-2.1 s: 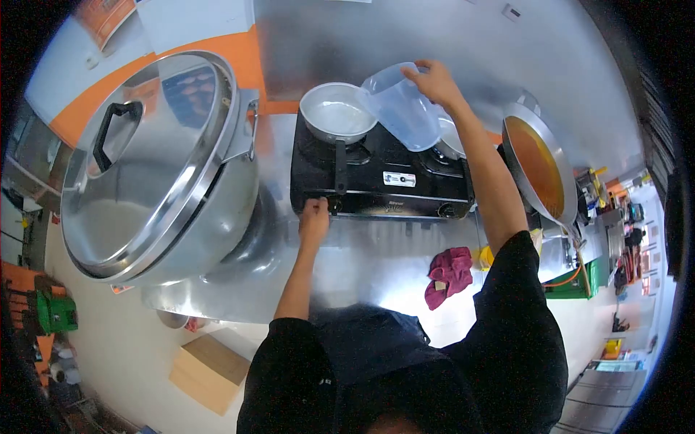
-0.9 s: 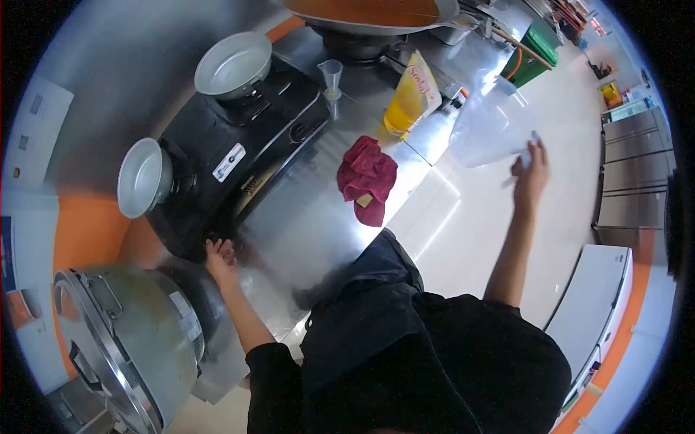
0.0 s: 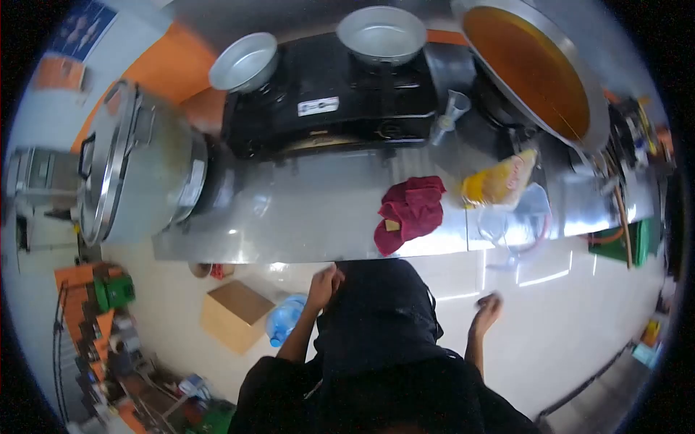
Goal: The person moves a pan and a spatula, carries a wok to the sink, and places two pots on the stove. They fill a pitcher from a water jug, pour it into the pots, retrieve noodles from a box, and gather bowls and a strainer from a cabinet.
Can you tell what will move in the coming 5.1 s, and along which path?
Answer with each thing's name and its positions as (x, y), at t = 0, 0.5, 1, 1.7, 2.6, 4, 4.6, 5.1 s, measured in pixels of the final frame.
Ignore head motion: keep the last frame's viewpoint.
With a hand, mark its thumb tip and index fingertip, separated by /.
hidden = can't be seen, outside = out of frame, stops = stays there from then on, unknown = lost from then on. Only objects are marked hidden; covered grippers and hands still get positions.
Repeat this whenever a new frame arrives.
instant noodle packet: hidden hidden hidden hidden hidden hidden (240, 226) (246, 284)
instant noodle packet: hidden hidden hidden hidden hidden hidden (236, 215) (246, 272)
left hand: (336, 266)/(342, 275) (340, 371)/(343, 367) (364, 405)/(365, 400) (246, 265)/(242, 261) (288, 291)/(288, 287) (285, 277)/(281, 272) (260, 244)/(257, 239) (262, 300)/(264, 295)
right hand: (488, 295)/(488, 293) (437, 290)/(435, 292) (363, 330)/(368, 326) (245, 224)/(247, 219) (262, 210)/(260, 202) (260, 205)/(256, 197) (243, 229)/(233, 222) (255, 292)/(250, 274)

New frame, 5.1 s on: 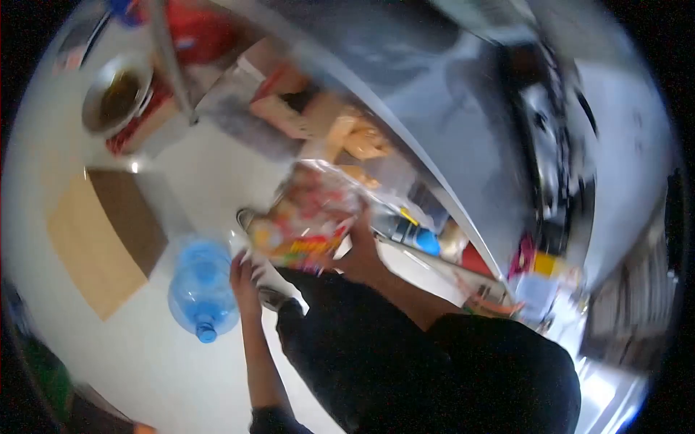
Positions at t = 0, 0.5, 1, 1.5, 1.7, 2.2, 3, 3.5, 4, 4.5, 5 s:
instant noodle packet: (304, 230) (435, 392) (547, 251) (558, 216) (539, 212) (522, 197) stops
instant noodle packet: (317, 201) (458, 364) (554, 265) (534, 188) (518, 178) stops
maroon cloth: (523, 256) (523, 256) (523, 256) (523, 256) (523, 256) (530, 254) (536, 187) (534, 233) stops
left hand: (250, 261)/(248, 249) (398, 377)/(393, 352) (548, 255)/(540, 226) (540, 201)/(521, 174) (521, 200)/(500, 187) (535, 213)/(503, 211) (355, 325)/(348, 316) (332, 326)/(322, 320) (403, 311)/(393, 299) (364, 327)/(358, 317) (337, 367)/(330, 362)
right hand: (318, 256)/(332, 213) (478, 401)/(479, 370) (571, 262)/(560, 235) (566, 227)/(555, 210) (546, 227)/(535, 219) (527, 255)/(535, 256) (535, 201)/(541, 186) (535, 232)/(541, 228) (537, 217)/(542, 202) (521, 250)/(521, 248) (493, 299)/(492, 294)

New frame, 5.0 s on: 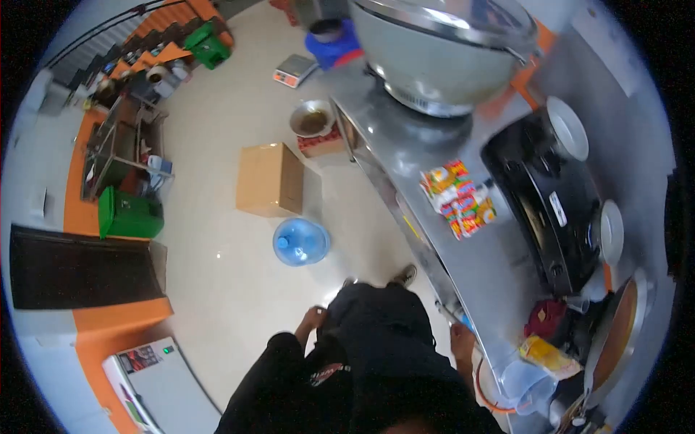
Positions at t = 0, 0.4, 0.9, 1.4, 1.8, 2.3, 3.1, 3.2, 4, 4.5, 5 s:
left hand: (325, 307)/(325, 307) (280, 357)/(283, 356) (241, 340)/(247, 340) (175, 261)/(181, 262) (157, 200)/(161, 203) (115, 60)/(118, 57) (134, 64)/(134, 64) (132, 64)/(133, 65) (127, 61)/(127, 63) (124, 60)/(123, 61) (121, 65)/(120, 65)
right hand: (455, 325)/(457, 323) (349, 322)/(351, 314) (253, 296)/(259, 291) (170, 184)/(174, 182) (211, 159)/(216, 159) (210, 106)/(213, 106) (199, 66)/(200, 66) (198, 65)/(199, 65) (129, 55)/(129, 55) stops

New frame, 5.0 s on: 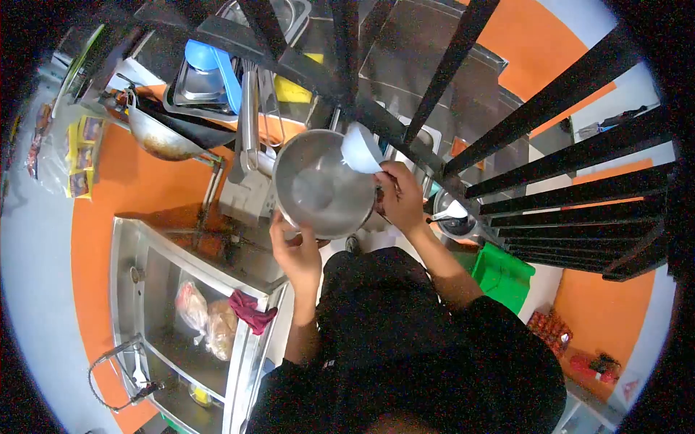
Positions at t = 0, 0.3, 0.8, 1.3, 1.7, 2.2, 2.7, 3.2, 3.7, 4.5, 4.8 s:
steel mixing bowl: (325, 184) (260, 235) (179, 337) (194, 382) (202, 420) (182, 431) (170, 406) (315, 320) (403, 299) (437, 274) (437, 268)
white plastic funnel: (362, 149) (345, 138) (337, 133) (348, 137) stops
steel strainer bowl with utensils: (454, 214) (454, 214) (454, 214) (454, 214) (454, 214) (454, 214) (454, 214) (454, 214) (450, 210) (451, 217) (457, 237)
steel mixing bowl: hidden hidden hidden hidden hidden hidden hidden hidden (461, 194) (461, 194) (443, 200)
left hand: (305, 220)/(296, 223) (264, 261)/(255, 259) (193, 348)/(192, 353) (210, 392)/(212, 396) (214, 429)/(219, 432) (196, 433)/(189, 432) (182, 419)/(182, 418) (272, 321)/(271, 323) (369, 295)/(364, 288) (420, 255)/(435, 238) (424, 243)/(426, 230)
right hand: (381, 171)/(381, 165) (361, 153)/(363, 143) (342, 146)/(342, 137) (359, 129)/(358, 128) (343, 167)/(339, 152) (337, 326)/(336, 319) (363, 362)/(356, 360) (459, 258)/(456, 263) (459, 224)/(458, 226) (466, 232)/(468, 229) (472, 249)/(475, 241)

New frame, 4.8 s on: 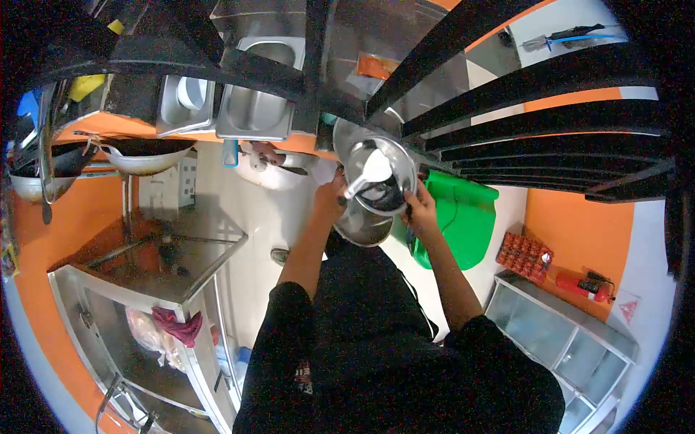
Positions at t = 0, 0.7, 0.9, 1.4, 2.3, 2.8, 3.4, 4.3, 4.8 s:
steel mixing bowl: (363, 220) (355, 238) (339, 263) (305, 300) outside outside outside (269, 432) (314, 396)
steel strainer bowl with utensils: (379, 176) (422, 197) (403, 183) (374, 143) hidden hidden hidden (378, 141) (378, 141)
steel mixing bowl: (358, 130) (352, 167) (328, 190) (258, 242) (189, 415) outside outside outside (354, 403)
left hand: (343, 190)/(343, 172) (328, 217)/(329, 193) (306, 248)/(307, 222) (268, 302)/(259, 279) outside outside outside outside/(283, 426) (302, 406)/(304, 393)
right hand: (406, 187)/(409, 175) (439, 214)/(446, 205) (421, 199)/(429, 189) (393, 157)/(394, 160) (188, 418)/(179, 413) outside (194, 433)/(187, 424) outside/(326, 429) outside/(388, 416)

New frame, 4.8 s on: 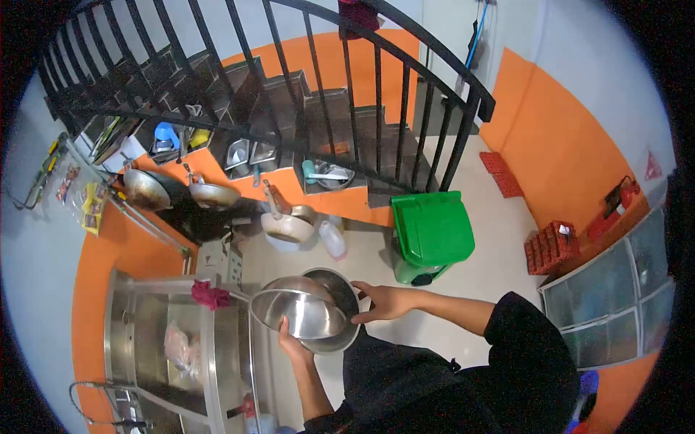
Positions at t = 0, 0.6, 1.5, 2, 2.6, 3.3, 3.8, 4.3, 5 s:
steel mixing bowl: (298, 309) (280, 224) (330, 213) (344, 200) (331, 193) (337, 212) (340, 201) (337, 201) (335, 211)
steel mixing bowl: (332, 307) (305, 236) (339, 241) (343, 239) (358, 208) (319, 247) (325, 238) (326, 239) (307, 243)
maroon cloth: (358, 16) (345, 3) hidden hidden (314, 217) (307, 172) (326, 194) (327, 187) (330, 173)
left hand: (285, 317)/(290, 309) (264, 227)/(270, 226) (309, 200)/(314, 207) (320, 199)/(325, 207) (316, 192)/(320, 198) (311, 201)/(315, 198) (313, 194)/(314, 197) (308, 200)/(309, 202) (312, 208)/(311, 213)
right hand: (357, 319)/(352, 282) outside (351, 242)/(349, 241) (342, 242)/(336, 243) (324, 225)/(316, 223) (326, 198)/(316, 189) (338, 206)/(339, 201) (326, 215)/(327, 207) (348, 173)/(339, 183)

